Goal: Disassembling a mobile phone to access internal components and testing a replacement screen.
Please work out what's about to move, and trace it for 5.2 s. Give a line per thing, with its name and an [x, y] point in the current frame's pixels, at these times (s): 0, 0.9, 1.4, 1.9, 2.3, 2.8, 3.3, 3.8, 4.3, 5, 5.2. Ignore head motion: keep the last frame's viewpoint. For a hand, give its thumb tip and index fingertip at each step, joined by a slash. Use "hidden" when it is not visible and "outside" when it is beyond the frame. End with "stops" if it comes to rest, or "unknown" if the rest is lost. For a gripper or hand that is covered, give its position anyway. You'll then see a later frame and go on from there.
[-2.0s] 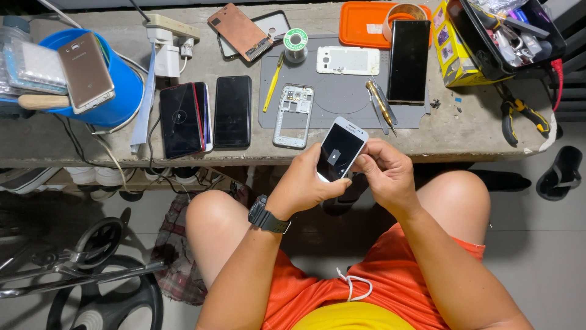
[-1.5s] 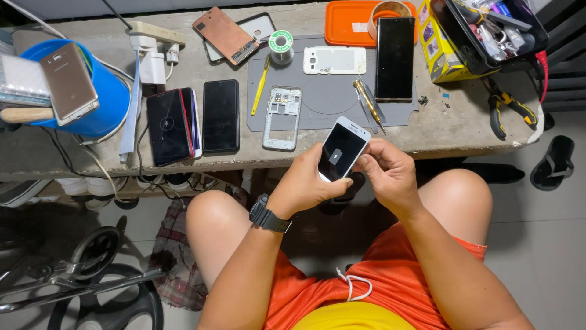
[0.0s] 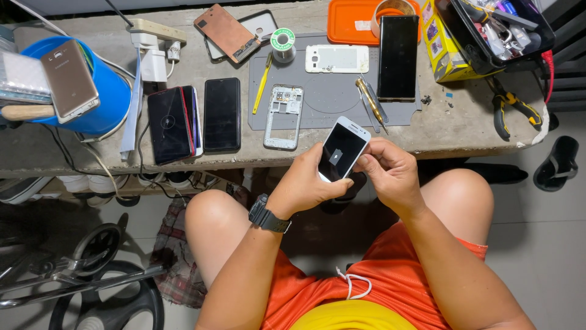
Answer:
white smartphone with battery icon on screen: [343, 149] [343, 151] [344, 151] [343, 151] [343, 150] [343, 150] [343, 150] [347, 150] [347, 152] [364, 189] [362, 188]
left hand: [350, 182]/[337, 160] [350, 182]/[337, 162] [350, 182]/[338, 162] [350, 182]/[338, 162] [350, 181]/[337, 163] [350, 181]/[337, 164] [350, 180]/[337, 165] [352, 181]/[339, 162] [351, 178]/[334, 157] [346, 190]/[347, 193] [348, 192]/[347, 192]
right hand: [362, 154]/[359, 157] [361, 155]/[359, 158] [362, 155]/[359, 158] [361, 154]/[359, 157] [362, 154]/[360, 157] [361, 154]/[358, 157] [361, 154]/[359, 157] [366, 154]/[362, 156] [383, 144]/[382, 143] [302, 276]/[280, 234] [311, 269]/[281, 234]

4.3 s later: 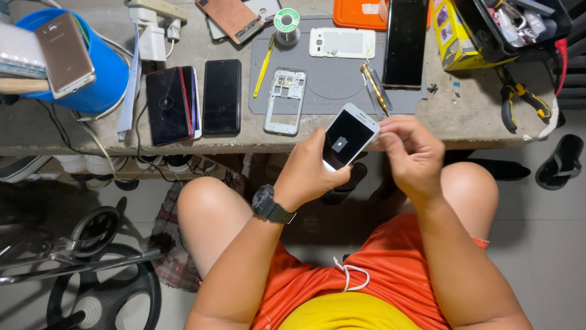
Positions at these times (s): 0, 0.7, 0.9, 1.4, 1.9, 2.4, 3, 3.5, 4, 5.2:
white smartphone with battery icon on screen: [348, 138] [363, 177] [362, 175] [357, 159] [359, 153] [342, 137] [331, 115] [337, 121] [342, 121] [346, 118]
left hand: [351, 165]/[335, 144] [345, 177]/[346, 181] [347, 179]/[347, 180] [340, 174]/[337, 168] [355, 167]/[350, 155] [335, 154]/[326, 126] [337, 138]/[316, 105] [346, 140]/[321, 109] [350, 141]/[327, 110] [354, 137]/[332, 107]
right hand: [386, 130]/[385, 130] [297, 261]/[277, 218] [307, 255]/[278, 218] [304, 238]/[277, 212] [286, 227]/[272, 204] [328, 196]/[326, 172] [361, 125]/[353, 121] [357, 130]/[352, 132] [361, 128]/[355, 133] [364, 126]/[359, 130]

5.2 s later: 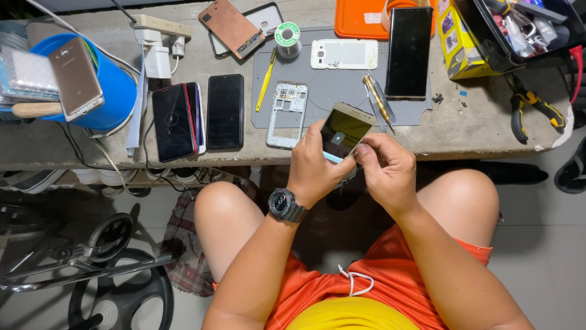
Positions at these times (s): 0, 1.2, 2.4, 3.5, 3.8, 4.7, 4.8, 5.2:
white smartphone with battery icon on screen: [344, 133] [344, 133] [361, 138] [363, 138] [361, 138] [358, 139] stops
left hand: [353, 151]/[331, 122] [352, 153]/[331, 122] [361, 149]/[341, 124] [366, 152]/[345, 126] [364, 152]/[343, 127] stops
right hand: [362, 141]/[358, 145] [363, 142]/[358, 146] [371, 145]/[367, 148] [374, 146]/[371, 148] [373, 147]/[370, 148] [370, 148]/[367, 152] stops

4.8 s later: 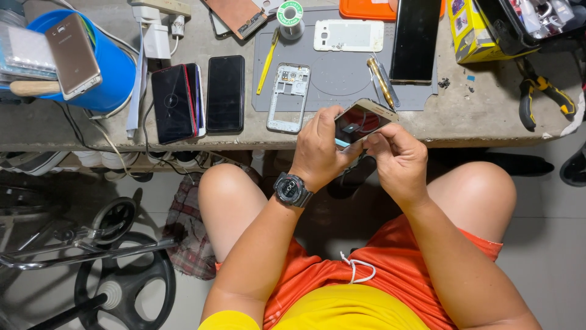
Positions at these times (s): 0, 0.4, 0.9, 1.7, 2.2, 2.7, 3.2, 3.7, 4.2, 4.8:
white smartphone with battery icon on screen: [360, 123] [359, 124] [336, 138] [350, 134] [352, 136] stops
left hand: [365, 137]/[343, 109] [364, 137]/[342, 110] [348, 152]/[355, 131] [363, 164]/[357, 144] [366, 164]/[357, 145] [364, 164]/[355, 146] [358, 169]/[351, 157] [359, 169]/[354, 156] [357, 171]/[351, 158] [356, 174]/[352, 158]

